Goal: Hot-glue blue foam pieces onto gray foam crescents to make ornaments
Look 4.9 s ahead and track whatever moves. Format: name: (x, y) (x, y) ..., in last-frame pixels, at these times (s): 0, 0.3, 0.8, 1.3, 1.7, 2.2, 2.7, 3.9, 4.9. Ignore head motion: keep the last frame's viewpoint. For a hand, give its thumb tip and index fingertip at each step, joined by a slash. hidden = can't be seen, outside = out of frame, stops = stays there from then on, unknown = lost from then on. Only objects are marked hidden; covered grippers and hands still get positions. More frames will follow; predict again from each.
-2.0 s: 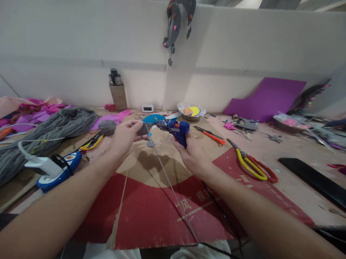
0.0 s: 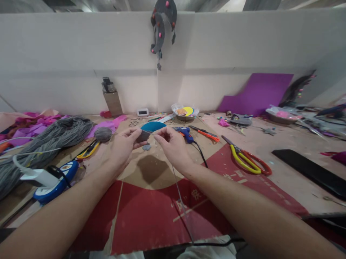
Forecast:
blue foam crescent partly wrapped in gray yarn: (146, 131) (146, 131) (146, 131) (148, 131) (149, 131) (149, 131) (150, 132) (149, 131) (155, 129)
left hand: (143, 129)/(142, 132) (142, 129)/(141, 132) (143, 130)/(142, 133) (142, 131)/(145, 130) (143, 130)/(146, 129) (143, 131)/(147, 129) (145, 131)/(150, 130) (147, 130)/(149, 132) (154, 136)/(154, 130)
right hand: (156, 134)/(156, 137) (160, 129)/(160, 137) (160, 129)/(159, 137) (161, 128)/(161, 138) (160, 128)/(159, 133) (159, 128)/(159, 133) (158, 130)/(161, 136) (157, 131)/(159, 135) (164, 130)/(174, 135)

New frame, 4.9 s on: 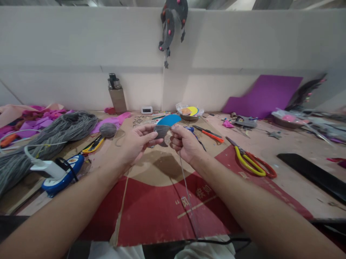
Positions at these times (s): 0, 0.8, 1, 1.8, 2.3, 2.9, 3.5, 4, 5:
blue foam crescent partly wrapped in gray yarn: (162, 127) (159, 127) (158, 128) (163, 126) (159, 128) (159, 128) (162, 133) (163, 135) (157, 127)
gray yarn strand: (185, 181) (183, 180) (183, 180) (183, 180) (182, 181) (182, 180) (182, 180) (186, 183) (177, 181)
left hand: (161, 133)/(161, 127) (155, 128)/(155, 129) (152, 126)/(154, 128) (153, 129)/(150, 127) (150, 128)/(149, 132) (162, 137)/(162, 139) (156, 134)/(160, 133) (154, 124)/(163, 134) (156, 133)/(156, 129)
right hand: (171, 128)/(181, 133) (168, 128)/(177, 132) (167, 128)/(176, 133) (173, 126)/(182, 132) (169, 128)/(175, 132) (168, 128)/(174, 133) (163, 135)/(166, 132) (167, 137)/(162, 135) (171, 130)/(170, 127)

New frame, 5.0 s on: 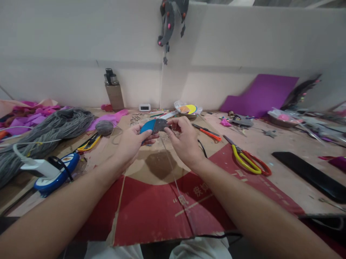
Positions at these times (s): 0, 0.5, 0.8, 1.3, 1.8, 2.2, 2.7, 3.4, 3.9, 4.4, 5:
blue hot glue gun: (187, 128) (187, 128) (187, 128) (187, 128) (187, 128) (187, 128) (187, 128) (186, 129) (186, 122) (176, 117) (168, 125)
blue foam crescent partly wrapped in gray yarn: (155, 125) (160, 128) (155, 125) (162, 131) (159, 128) (154, 126) (155, 124) (151, 120) (148, 120) (146, 121) (144, 122)
gray yarn strand: (175, 180) (176, 181) (172, 183) (171, 183) (170, 184) (166, 176) (168, 177) (158, 186) (154, 181) (161, 176) (162, 180)
left hand: (154, 131)/(154, 127) (158, 134)/(159, 130) (150, 131)/(151, 129) (159, 135)/(158, 135) (153, 136)/(154, 132) (151, 132)/(151, 128) (153, 130)/(147, 133) (148, 127)/(144, 129) (144, 127)/(141, 127) (141, 128)/(139, 128) (141, 124)/(138, 129)
right hand: (169, 128)/(169, 125) (175, 120)/(177, 124) (197, 109)/(196, 120) (169, 121)/(165, 124) (179, 117)/(179, 126) (164, 128)/(167, 133) (167, 126)/(168, 132) (189, 140)/(193, 140) (184, 128)/(187, 128) (174, 128)/(173, 122) (167, 137)/(164, 128)

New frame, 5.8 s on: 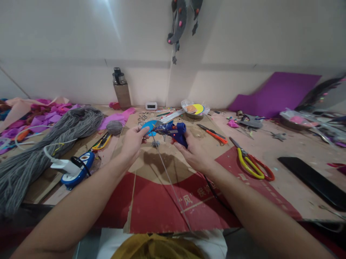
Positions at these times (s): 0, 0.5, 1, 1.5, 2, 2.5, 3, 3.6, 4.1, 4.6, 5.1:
blue hot glue gun: (176, 131) (179, 130) (180, 129) (183, 126) (181, 127) (185, 125) (184, 125) (179, 130) (180, 129) (195, 130) (205, 137)
gray yarn strand: (170, 181) (170, 181) (170, 180) (170, 180) (170, 180) (170, 180) (170, 180) (170, 180) (171, 181) (171, 183) (174, 190)
right hand: (175, 142)/(172, 130) (177, 141)/(174, 131) (178, 140)/(176, 129) (180, 137)/(179, 126) (178, 139)/(177, 127) (182, 136)/(182, 124) (181, 137)/(181, 124) (176, 141)/(174, 129) (178, 141)/(175, 128) (194, 133)/(199, 134) (148, 155)/(151, 155)

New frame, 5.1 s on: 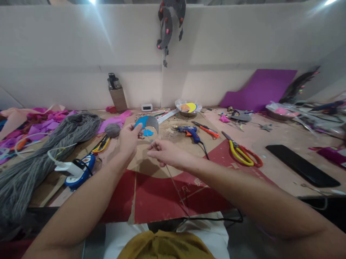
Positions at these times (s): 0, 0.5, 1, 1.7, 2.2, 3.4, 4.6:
blue foam crescent partly wrapped in gray yarn: (148, 121) (155, 125) (161, 130) (165, 130) stops
gray yarn strand: (172, 181) (186, 176) (186, 174) (185, 175) stops
left hand: (143, 124)/(141, 128) (150, 128)/(148, 133) (157, 131)/(152, 133) (161, 134)/(155, 133) (164, 136)/(159, 133) (165, 138)/(157, 134) (162, 140)/(160, 138)
right hand: (147, 151)/(149, 151) (160, 115)/(159, 116) (168, 118)/(168, 120) (170, 118)/(171, 121) (171, 118)/(172, 120) stops

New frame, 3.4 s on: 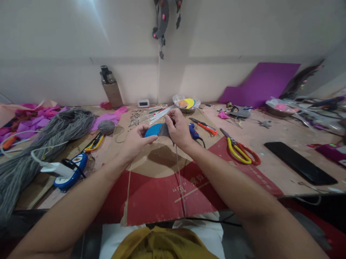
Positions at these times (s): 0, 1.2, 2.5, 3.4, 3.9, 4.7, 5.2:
blue foam crescent partly wrapped in gray yarn: (161, 129) (159, 131) (157, 131) (155, 136) (155, 137) (157, 132) (149, 123)
gray yarn strand: (179, 176) (178, 177) (177, 178) (177, 177) (177, 177) (178, 176) (172, 173)
left hand: (159, 137)/(151, 132) (156, 139)/(155, 136) (151, 144)/(153, 140) (154, 139)/(153, 141) (154, 140)/(153, 143) (154, 134)/(155, 130) (147, 127)/(147, 123)
right hand: (166, 116)/(167, 118) (167, 117)/(168, 119) (160, 125)/(161, 128) (155, 130)/(155, 133) (156, 129)/(158, 133) (158, 130)/(161, 132) (159, 133)/(161, 138)

